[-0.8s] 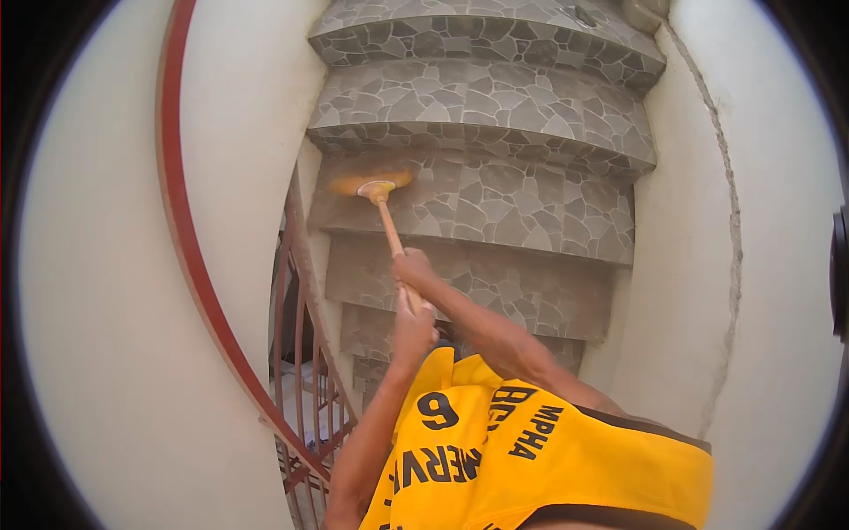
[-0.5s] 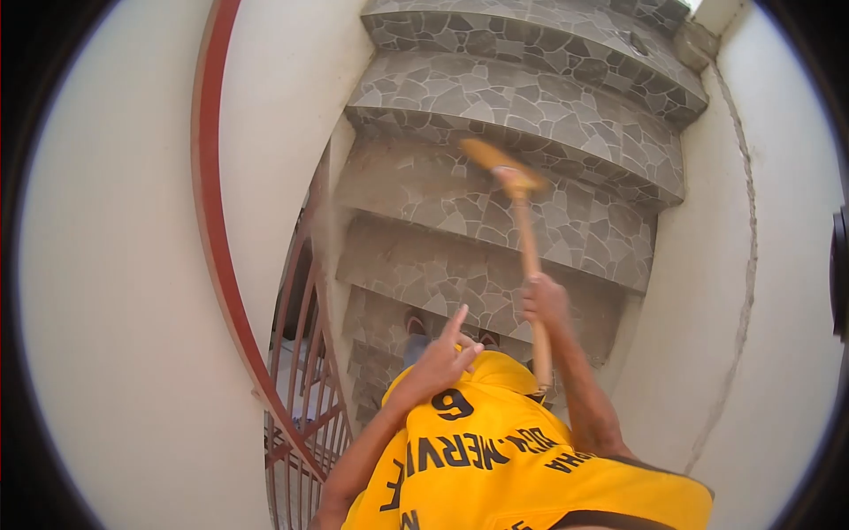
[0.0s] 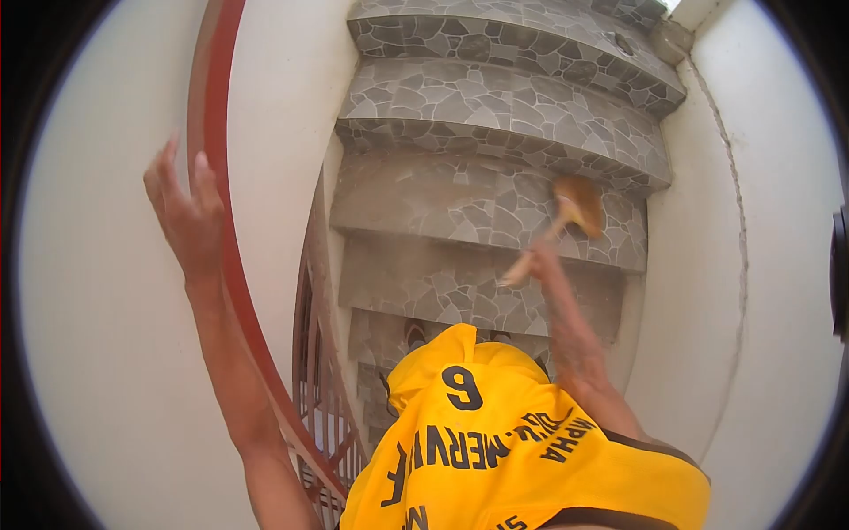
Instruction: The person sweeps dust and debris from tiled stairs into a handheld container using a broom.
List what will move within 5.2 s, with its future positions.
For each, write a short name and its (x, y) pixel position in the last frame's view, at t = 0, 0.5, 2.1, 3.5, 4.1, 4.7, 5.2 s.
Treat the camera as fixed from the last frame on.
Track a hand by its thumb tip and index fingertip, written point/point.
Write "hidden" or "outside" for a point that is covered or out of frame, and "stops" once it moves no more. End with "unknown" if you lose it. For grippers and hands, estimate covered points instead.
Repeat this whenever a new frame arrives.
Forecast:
orange broom with wooden handle: (556, 231) (447, 205) hidden (481, 244) (383, 206) (372, 204) (362, 201)
left hand: (215, 154)/(185, 134) (245, 141)/(196, 112) unknown
right hand: (526, 247)/(530, 250) (470, 248)/(469, 251) unknown

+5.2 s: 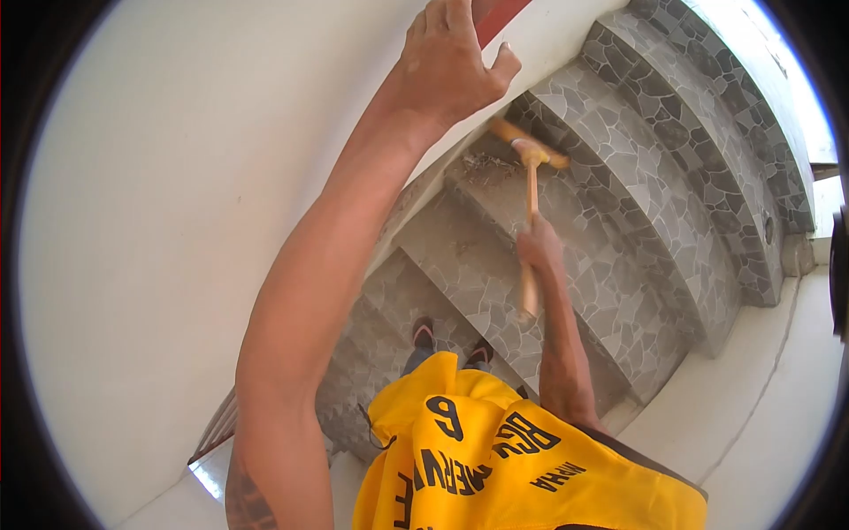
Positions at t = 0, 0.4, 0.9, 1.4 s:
orange broom with wooden handle: (532, 193) (517, 201) (523, 186) (530, 232)
right hand: (525, 228)/(536, 214) (510, 227)/(512, 223) (507, 209)/(509, 209) (534, 272)/(526, 278)

